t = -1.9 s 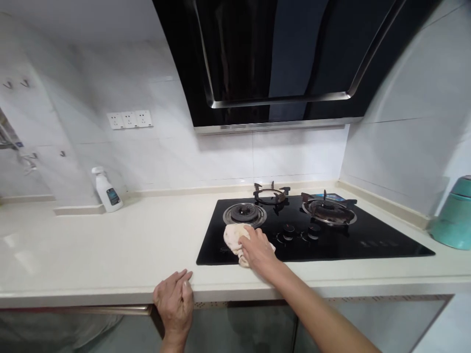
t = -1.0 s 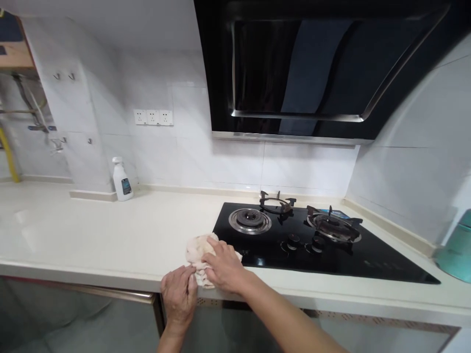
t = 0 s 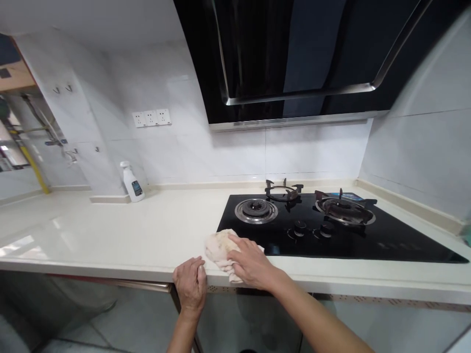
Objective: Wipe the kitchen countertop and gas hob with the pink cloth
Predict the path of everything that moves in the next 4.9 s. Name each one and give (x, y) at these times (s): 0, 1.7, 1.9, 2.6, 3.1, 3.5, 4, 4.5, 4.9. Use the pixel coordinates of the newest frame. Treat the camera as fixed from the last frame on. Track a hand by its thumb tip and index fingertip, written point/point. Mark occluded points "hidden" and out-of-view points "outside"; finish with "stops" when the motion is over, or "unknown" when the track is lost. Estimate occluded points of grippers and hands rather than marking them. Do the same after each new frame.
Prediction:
pink cloth: (227, 253) (279, 251) (279, 251) (284, 249) (283, 251) (237, 251) (247, 257) (286, 270) (215, 266)
left hand: (201, 268)/(205, 263) (200, 266)/(204, 263) (201, 267)/(205, 264) (278, 242)/(267, 224) (289, 247)/(282, 231) (233, 244)/(233, 232) (248, 250)/(244, 237) (285, 268)/(283, 247) (210, 262)/(211, 245)

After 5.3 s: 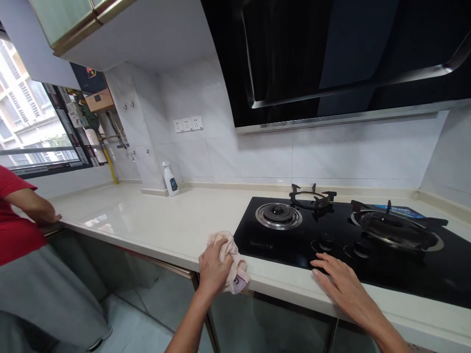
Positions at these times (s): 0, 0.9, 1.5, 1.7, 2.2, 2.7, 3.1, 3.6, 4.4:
pink cloth: (230, 263) (263, 232) (215, 229) (214, 236) (221, 261) (224, 238) (211, 230) (181, 244) (239, 273)
left hand: (225, 255)/(226, 240) (267, 225)/(263, 213) (215, 222)/(211, 215) (214, 228)/(211, 218) (221, 250)/(220, 235) (224, 229)/(223, 219) (209, 223)/(206, 216) (177, 236)/(174, 228) (235, 274)/(229, 257)

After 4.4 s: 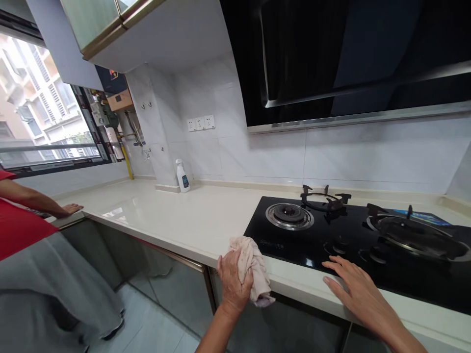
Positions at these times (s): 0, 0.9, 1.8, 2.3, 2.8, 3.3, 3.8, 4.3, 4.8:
pink cloth: (251, 269) (245, 266) (204, 254) (225, 260) (268, 275) (266, 275) (267, 275) (266, 276) (271, 276)
left hand: (246, 269)/(240, 253) (238, 269)/(233, 252) (199, 252)/(194, 241) (219, 257)/(211, 245) (262, 276)/(254, 257) (259, 277)/(251, 259) (259, 276)/(251, 258) (259, 277)/(251, 259) (264, 275)/(256, 258)

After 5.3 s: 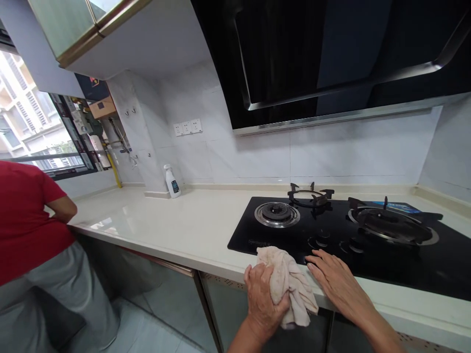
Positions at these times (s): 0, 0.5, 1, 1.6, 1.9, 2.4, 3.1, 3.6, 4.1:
pink cloth: (288, 283) (237, 270) (217, 267) (221, 258) (222, 254) (222, 245) (227, 236) (229, 232) (232, 234)
left hand: (282, 290)/(273, 269) (228, 274)/(222, 257) (209, 263)/(205, 250) (215, 252)/(212, 239) (217, 245)/(216, 233) (219, 237)/(218, 228) (224, 229)/(222, 220) (227, 224)/(223, 216) (234, 227)/(233, 218)

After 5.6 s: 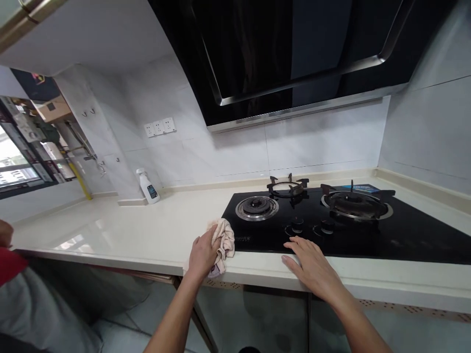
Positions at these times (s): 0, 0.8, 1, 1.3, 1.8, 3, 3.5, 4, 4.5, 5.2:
pink cloth: (219, 247) (286, 257) (280, 258) (277, 258) (260, 253) (265, 261) (328, 265) (330, 259) (324, 258) (322, 262)
left hand: (218, 239)/(219, 226) (292, 253)/(289, 231) (274, 253)/(270, 235) (246, 241)/(247, 234) (241, 242)/(246, 237) (242, 240)/(245, 237) (244, 243)/(246, 238) stops
right hand: (286, 257)/(284, 247) (291, 247)/(291, 229) (290, 248)/(290, 230) (289, 246)/(290, 229) (248, 249)/(252, 225) (260, 259)/(257, 233) (333, 259)/(322, 237) (327, 245)/(318, 230) (319, 245)/(312, 232) (321, 251)/(312, 235)

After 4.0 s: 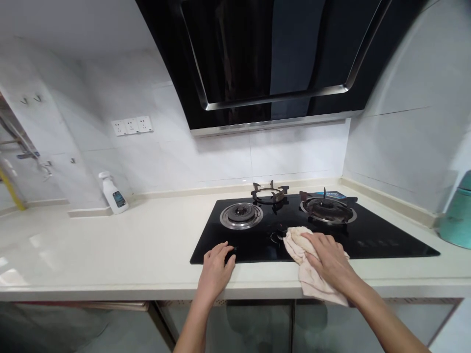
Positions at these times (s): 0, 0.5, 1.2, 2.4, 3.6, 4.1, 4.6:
pink cloth: (313, 264) (308, 264) (307, 268) (253, 271) (249, 232) (257, 237) (267, 267)
right hand: (310, 250)/(301, 237) (303, 251)/(296, 239) (305, 257)/(296, 243) (250, 264)/(241, 247) (251, 226)/(246, 215) (258, 234)/(253, 223) (271, 261)/(261, 245)

